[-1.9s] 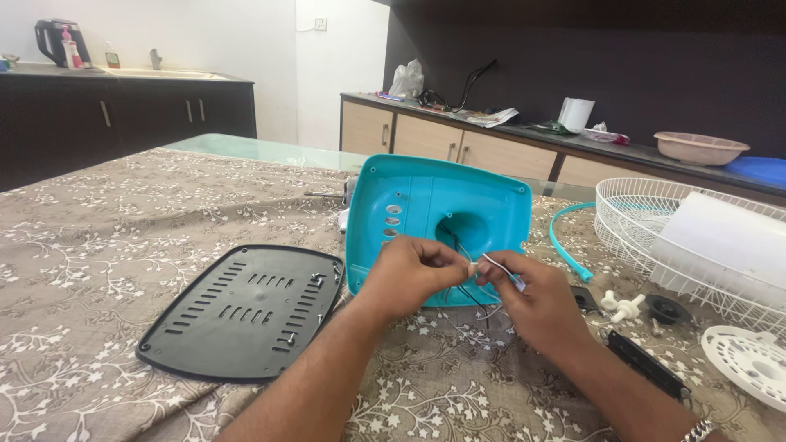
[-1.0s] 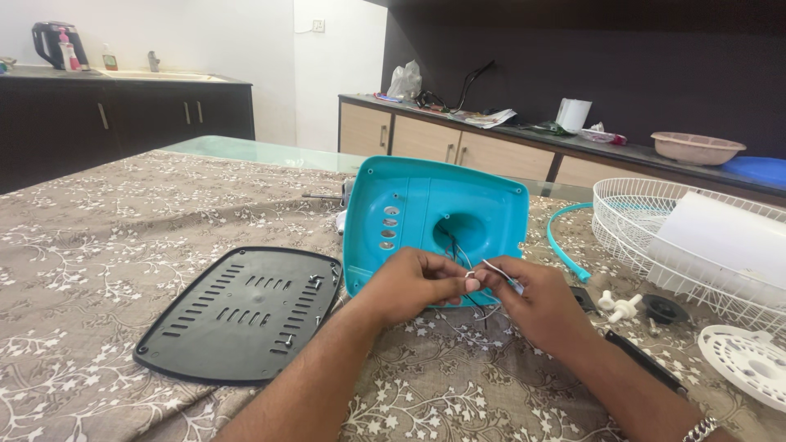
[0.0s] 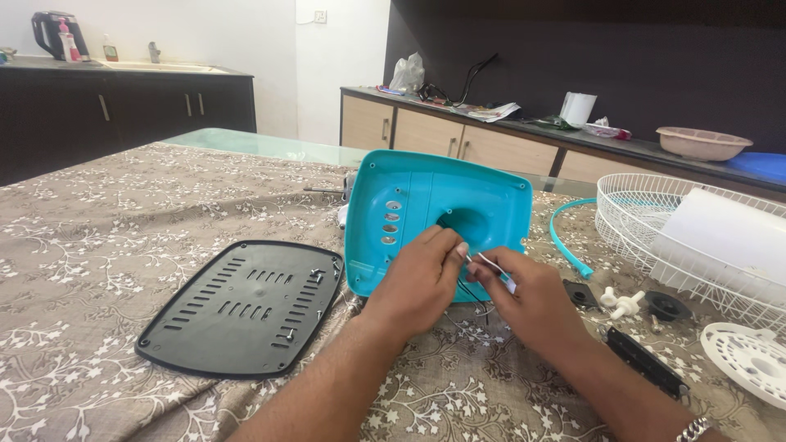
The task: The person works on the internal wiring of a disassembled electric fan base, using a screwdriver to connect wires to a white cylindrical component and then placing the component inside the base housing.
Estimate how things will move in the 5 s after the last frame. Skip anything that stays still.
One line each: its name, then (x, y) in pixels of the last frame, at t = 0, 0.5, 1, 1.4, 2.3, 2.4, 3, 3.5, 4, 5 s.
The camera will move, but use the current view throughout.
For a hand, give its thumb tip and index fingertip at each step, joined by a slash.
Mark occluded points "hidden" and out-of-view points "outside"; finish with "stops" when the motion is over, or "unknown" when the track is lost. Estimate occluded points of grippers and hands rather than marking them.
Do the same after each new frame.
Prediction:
white cylindrical capacitor: (508, 284) (508, 282) (516, 284) (515, 285) (507, 279) (511, 279) (531, 274) (524, 272) (523, 274) (515, 280)
left hand: (462, 247)/(459, 254) (461, 243)/(448, 264) (462, 259)/(463, 247) (469, 264)/(465, 242) (465, 244)/(462, 245) (468, 242)/(465, 245) (479, 254)/(481, 245) (470, 245)/(475, 244) (474, 261)/(477, 241) (469, 256)/(469, 251)
right hand: (476, 273)/(476, 261) (478, 270)/(477, 258) (481, 268)/(483, 263) (479, 268)/(481, 263) (475, 268)/(472, 242) (478, 263)/(474, 240) (493, 253)/(492, 243) (488, 256)/(489, 240) (488, 260)/(490, 247) (481, 264)/(476, 257)

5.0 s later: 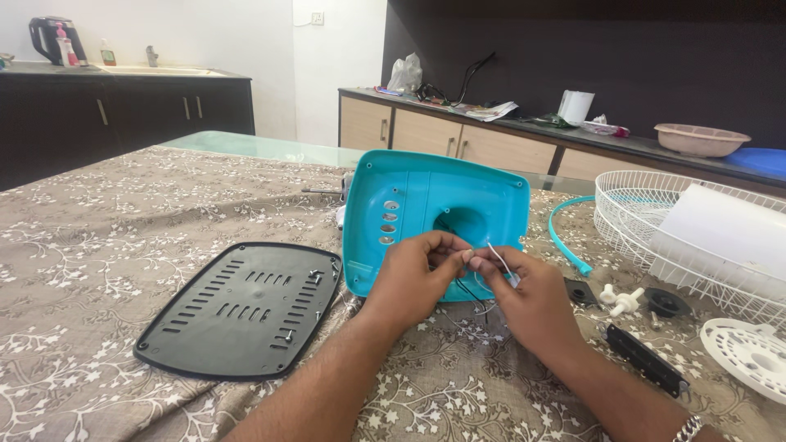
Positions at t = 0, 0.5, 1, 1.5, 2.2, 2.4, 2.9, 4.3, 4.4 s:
white cylindrical capacitor: (513, 280) (516, 279) (515, 282) (513, 282) (449, 302) (444, 313) (453, 331) hidden hidden
green-handled screwdriver: hidden hidden hidden hidden (524, 299) (524, 299) (525, 289) (525, 270) (519, 290)
bundle of fan wires: (470, 280) (470, 279) (471, 280) (470, 279) (452, 256) (451, 244) (455, 251) (456, 261) (456, 262)
left hand: (467, 256)/(467, 252) (467, 262)/(468, 256) (464, 266)/(460, 258) (464, 264)/(459, 259) (448, 238)/(447, 240) (471, 252)/(467, 250) (491, 311)/(482, 296) (487, 336)/(493, 329) (487, 334)/(491, 328)
right hand: (479, 264)/(474, 257) (480, 264)/(476, 259) (479, 267)/(478, 260) (477, 268)/(477, 256) (551, 226)/(554, 224) (574, 229)/(584, 225) (514, 299)/(512, 286) (543, 230)/(525, 238) (547, 219)/(527, 234)

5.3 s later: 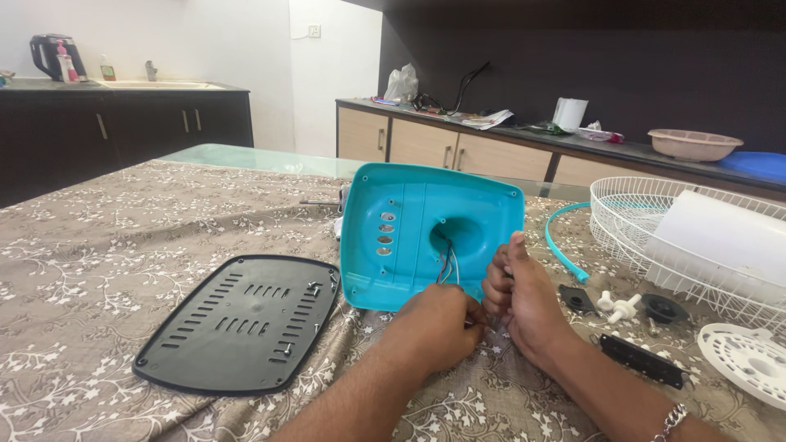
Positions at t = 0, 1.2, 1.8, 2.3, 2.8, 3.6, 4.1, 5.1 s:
green-handled screwdriver: (506, 280) (515, 273) (519, 274) (517, 273) (516, 277) (513, 284) (510, 286) (517, 263)
right hand: (524, 232)/(508, 273) (517, 243)/(518, 286) (525, 245)/(523, 288) (520, 243)/(521, 286) (518, 249)/(520, 292) (514, 257)/(518, 296) (510, 262)/(514, 300) (517, 235)/(518, 277)

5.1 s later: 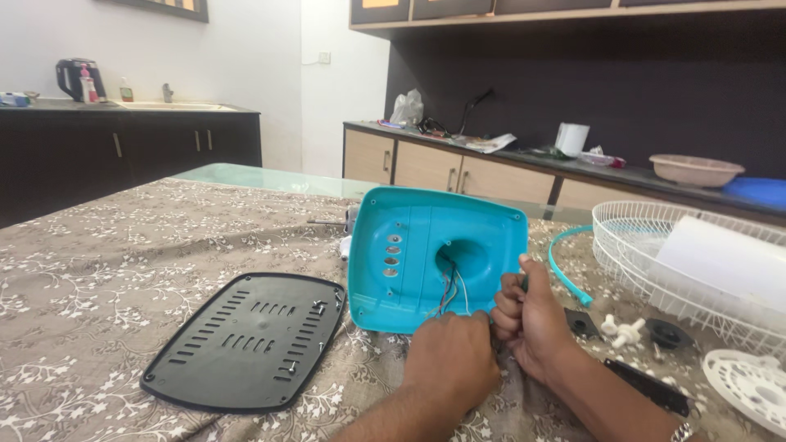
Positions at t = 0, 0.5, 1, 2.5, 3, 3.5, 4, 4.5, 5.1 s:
green-handled screwdriver: (523, 285) (527, 291) (517, 291) (579, 277) (579, 278) (556, 285) (544, 279) (566, 275) hidden
bundle of fan wires: (453, 289) (453, 279) (462, 281) (470, 298) (471, 297) (472, 298) (471, 287) (469, 279) (468, 281)
left hand: (484, 354)/(476, 342) (492, 320)/(477, 318) (463, 279)/(457, 275) (453, 276)/(446, 275) (456, 277)/(448, 275) (462, 279)/(454, 278) (471, 307)/(462, 309) (486, 345)/(481, 337) (480, 344)/(481, 337)
right hand: (523, 257)/(524, 298) (536, 259)/(527, 285) (496, 282)/(486, 273) (537, 260)/(542, 263) (531, 269)/(541, 267) (516, 274)/(513, 280) (520, 265)/(514, 294) (568, 224)/(561, 262) (707, 34)/(648, 79)

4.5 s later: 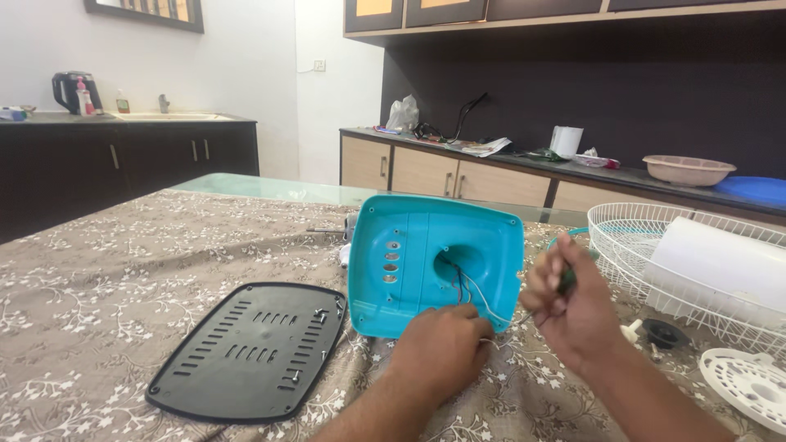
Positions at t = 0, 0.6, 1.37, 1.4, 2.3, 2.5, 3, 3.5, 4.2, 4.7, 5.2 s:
green-handled screwdriver: (564, 282) hidden hidden hidden (536, 253) (537, 277) (532, 289) (518, 283) (514, 289) stops
left hand: (485, 352)/(481, 345) (480, 352)/(480, 345) (482, 347)/(479, 339) (481, 348)/(479, 339) (487, 346)/(484, 339) (487, 348)/(486, 342) (478, 356)/(481, 350) (476, 358)/(479, 354) (473, 361)/(477, 357) (483, 358)/(466, 340) (484, 362)/(463, 361)
right hand: (564, 232)/(558, 269) (692, 50)/(637, 94) outside/(652, 54) outside/(651, 56) (559, 210)/(535, 246) (560, 242)/(534, 272) (539, 257)/(529, 298) (530, 252)/(516, 296) (518, 261)/(515, 304) stops

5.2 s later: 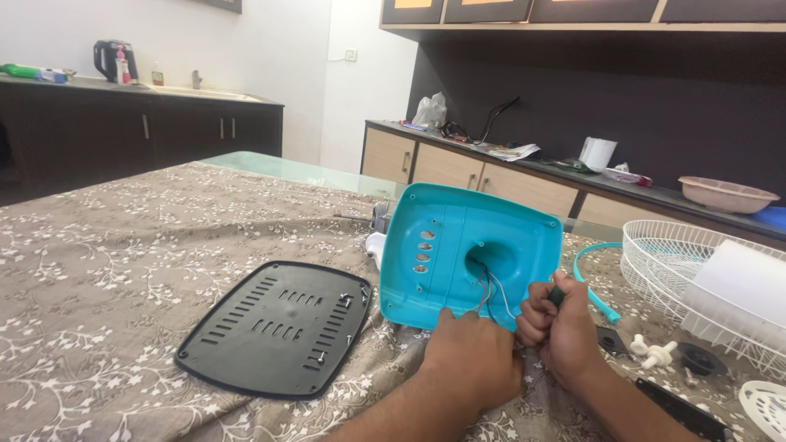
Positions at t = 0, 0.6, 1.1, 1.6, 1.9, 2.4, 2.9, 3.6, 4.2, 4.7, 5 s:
white cylindrical capacitor: hidden hidden hidden hidden hidden hidden hidden (503, 363) (487, 355) (478, 360) (478, 360)
green-handled screwdriver: (555, 297) (549, 302) (548, 302) (546, 299) (551, 314) (563, 284) (576, 289) (593, 296) (583, 293) (552, 310) (551, 310)
bundle of fan wires: (491, 292) (488, 296) (489, 294) (489, 296) (499, 293) (492, 294) (497, 296) (509, 282) (506, 282) stops
left hand: (516, 363)/(493, 360) (523, 366)/(496, 368) (526, 364)/(493, 369) (524, 361)/(494, 371) (511, 356)/(494, 358) (495, 349)/(474, 342) (483, 329)/(478, 325) (543, 313)/(538, 308) (514, 303)/(513, 304) (521, 308)/(520, 313) (524, 309)/(525, 312)
right hand: (558, 270)/(554, 311) (555, 272)/(549, 315) (557, 273)/(548, 317) (552, 274)/(544, 316) (554, 285)/(552, 324) (564, 264)/(553, 272) (549, 291)/(556, 280) (580, 280)/(572, 282) (556, 291)/(545, 280) (533, 312)/(528, 293) (535, 314)/(533, 303)

